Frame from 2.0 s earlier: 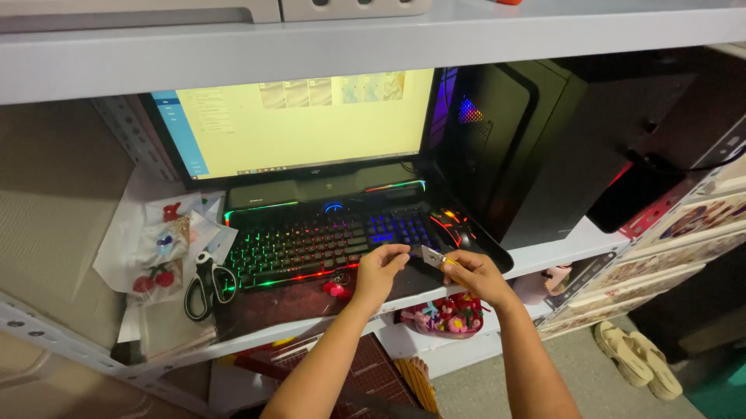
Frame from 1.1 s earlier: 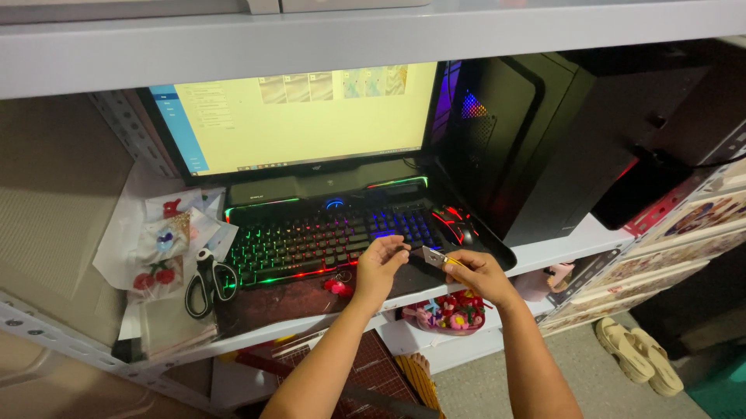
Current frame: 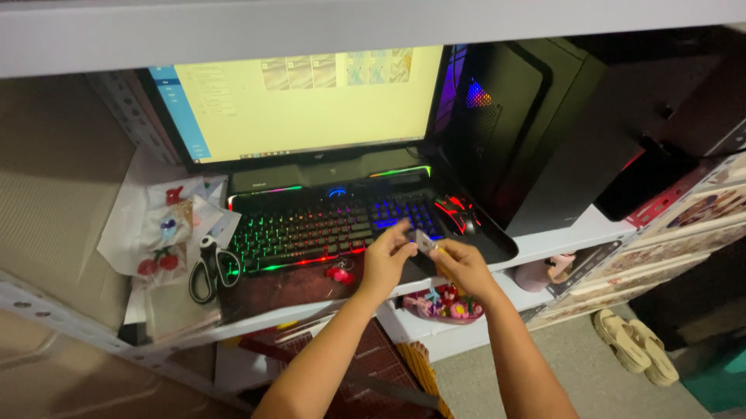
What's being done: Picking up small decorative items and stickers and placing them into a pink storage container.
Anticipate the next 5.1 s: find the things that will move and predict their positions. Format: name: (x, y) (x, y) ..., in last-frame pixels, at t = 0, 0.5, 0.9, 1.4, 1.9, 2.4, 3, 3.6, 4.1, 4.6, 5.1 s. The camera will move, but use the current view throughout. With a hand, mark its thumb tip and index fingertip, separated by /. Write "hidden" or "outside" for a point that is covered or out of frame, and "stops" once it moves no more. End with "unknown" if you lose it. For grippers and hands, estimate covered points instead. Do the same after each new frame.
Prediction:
red and pink keychain charm: (339, 275) (345, 277) (333, 284) (360, 321) (375, 334) (375, 325) (345, 317) (307, 283) (293, 281) stops
pink container of craft ornaments: (444, 304) (444, 304) (444, 304) (444, 304) (444, 304) (444, 304) (444, 304) (444, 304) (451, 300) (442, 315) (509, 368)
brown paper cutter: (356, 370) (356, 370) (356, 370) (356, 370) (356, 370) (356, 370) (356, 370) (356, 370) (356, 370) (347, 385) (357, 392)
left hand: (414, 244)/(407, 223) (359, 290)/(344, 267) (345, 298)/(335, 261) (350, 328)/(361, 304) (367, 328)/(389, 324) (370, 334)/(375, 308) (355, 322)/(355, 305) (311, 291)/(311, 275) (319, 333)/(322, 321) (300, 357)/(284, 370) (307, 355)/(307, 359)
right hand: (431, 252)/(426, 252) (431, 250)/(423, 250) (423, 269)/(414, 252) (374, 327)/(366, 312) (391, 304)/(389, 299) (402, 304)/(400, 283) (383, 296)/(377, 288) (364, 295)/(359, 292) (451, 303)/(447, 311) (453, 337)/(448, 341) (518, 388)/(513, 394)

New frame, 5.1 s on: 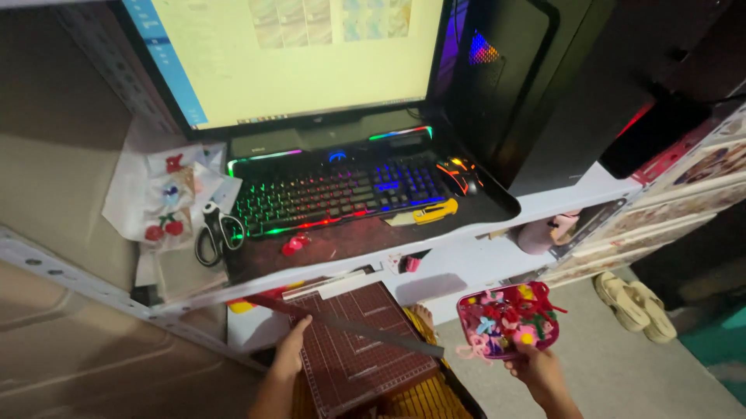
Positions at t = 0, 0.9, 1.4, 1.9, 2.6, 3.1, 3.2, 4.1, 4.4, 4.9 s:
pink container of craft ornaments: (507, 320) (388, 313) (367, 301) (382, 316) (338, 340) (333, 333) (334, 332) (338, 339) (338, 343) (340, 374)
brown paper cutter: (361, 343) (359, 358) (351, 358) (349, 354) (369, 340) (369, 340) (369, 340) (375, 353) (377, 357) (384, 348)
left hand: (314, 315)/(314, 319) (309, 347)/(304, 354) (313, 349)/(303, 359) (334, 325)/(313, 303) (321, 327)/(346, 332) (323, 338)/(321, 328) (314, 329)/(325, 325) (317, 332)/(343, 337) (330, 354)/(327, 324) (317, 346)/(335, 334)
right hand: (517, 341)/(512, 347) (407, 329)/(405, 329) (388, 309)/(384, 309) (406, 324)/(403, 331) (453, 193)/(456, 171) (447, 177)/(448, 157) (446, 177)/(446, 157) unknown

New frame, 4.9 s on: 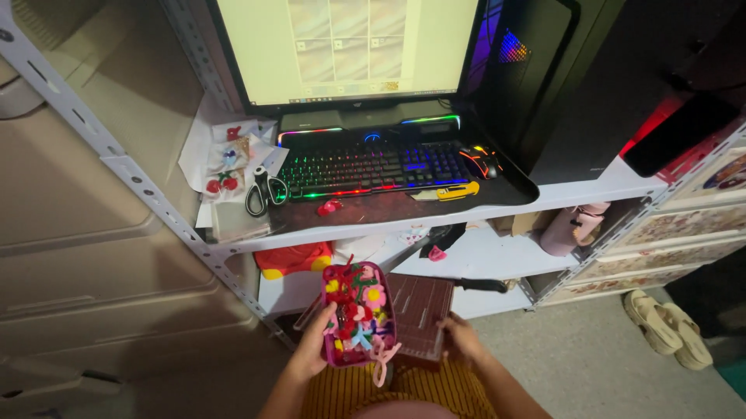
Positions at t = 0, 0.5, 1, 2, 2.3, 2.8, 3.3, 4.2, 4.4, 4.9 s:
pink container of craft ornaments: (358, 313) (380, 314) (380, 312) (388, 286) (395, 298) (393, 316) (398, 314) (396, 304) stops
brown paper cutter: (399, 319) (418, 307) (431, 291) stops
bright pink fuzzy clip: (437, 253) (437, 253) (437, 253) (470, 248) (462, 274) (459, 285) (450, 303) (367, 343) hidden hidden
blue flower with pink bow: hidden hidden hidden hidden hidden hidden (352, 286) (352, 286) (359, 273) (367, 267)
left hand: (338, 304)/(354, 300) (359, 297)/(340, 286) (355, 291)/(347, 273) (362, 287)/(348, 268) (372, 281)/(362, 264) (363, 299)/(354, 277) (367, 297)/(358, 275) (358, 283)/(345, 256) (371, 315)/(365, 281) (359, 305)/(365, 283)
right hand: (438, 324)/(432, 313) (445, 309)/(447, 297) (397, 322)/(398, 291) (458, 248)/(462, 251) (459, 275)/(455, 262) (454, 308)/(451, 273) (443, 313)/(450, 274) (428, 314)/(425, 290) (430, 313)/(434, 290) (428, 312)/(435, 293)

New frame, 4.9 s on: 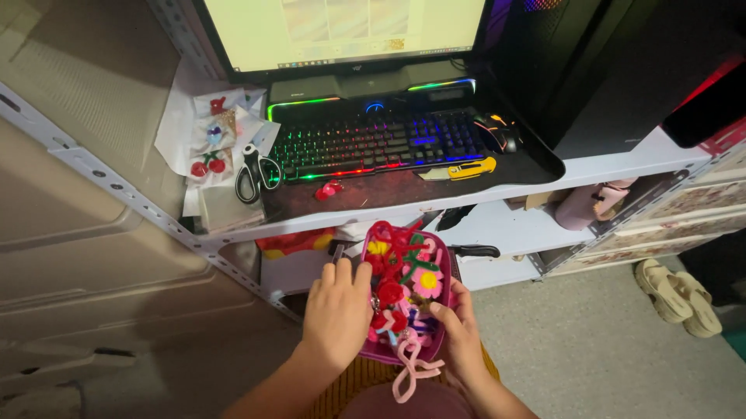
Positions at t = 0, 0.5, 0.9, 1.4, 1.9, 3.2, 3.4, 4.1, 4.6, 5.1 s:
blue flower with pink bow: (364, 278) (374, 265) (375, 250) (373, 251) (390, 259) (449, 274) stops
yellow heart ornament: hidden hidden hidden hidden hidden hidden (382, 292) (409, 261) (397, 267) (385, 272)
left hand: (360, 296)/(366, 273) (368, 286)/(351, 257) (367, 275)/(350, 244) (355, 253)/(363, 234) (374, 266)/(377, 249) (375, 303)/(389, 283) (377, 291)/(387, 276) (391, 260)/(397, 243) (386, 260)/(399, 259) (395, 316)/(403, 289)
right hand: (433, 304)/(440, 281) (445, 297)/(447, 283) stops

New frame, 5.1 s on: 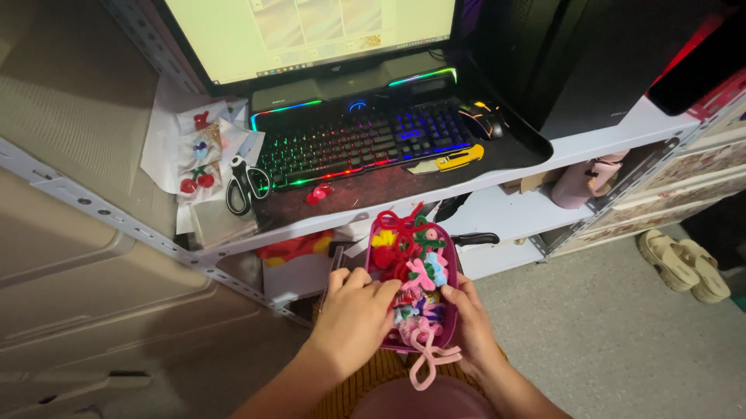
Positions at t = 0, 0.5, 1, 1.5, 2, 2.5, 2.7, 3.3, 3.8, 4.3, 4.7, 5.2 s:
yellow heart ornament: (375, 269) (365, 275) (402, 242) stops
pink bow keychain: hidden hidden hidden hidden hidden (364, 292) (346, 266) (329, 197) stops
red flower with blue bow: (407, 310) (407, 310) (407, 310) (407, 310) (407, 310) (407, 310) (407, 310) (407, 310) (407, 310) (407, 310) (407, 310) (436, 311)
left hand: (393, 312)/(400, 285) (359, 268)/(367, 251) (367, 255)/(378, 243) (375, 324)/(372, 337) (374, 309)/(385, 303) (362, 299)/(361, 290) (344, 275)/(339, 266) (329, 198)/(319, 192) (373, 281)/(380, 279) (392, 306)/(393, 303) (387, 304)/(388, 307) (410, 312)/(414, 300)

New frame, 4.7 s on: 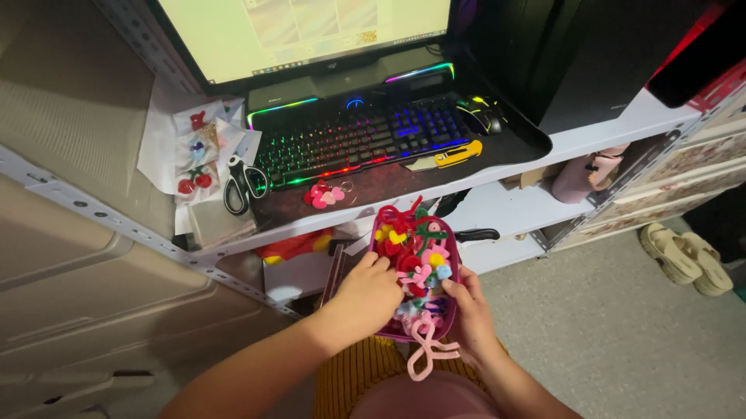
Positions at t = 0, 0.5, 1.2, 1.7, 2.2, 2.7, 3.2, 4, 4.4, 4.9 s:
red flower with blue bow: (414, 301) (431, 305) (407, 264) (405, 245) (387, 210) (375, 168) (362, 172) stops
pink and yellow flower keychain: hidden hidden (385, 302) (385, 302) (385, 302) (385, 302) (385, 302) (403, 277) (398, 267) (363, 236)
left hand: (388, 301)/(389, 303) (410, 308)/(414, 296) (396, 275)/(404, 269) (391, 241)/(398, 229) (370, 220)/(386, 219) (363, 173)/(367, 165) (343, 171)/(348, 160) (398, 283)/(405, 280) (391, 268)/(405, 254) (357, 218)/(359, 231)

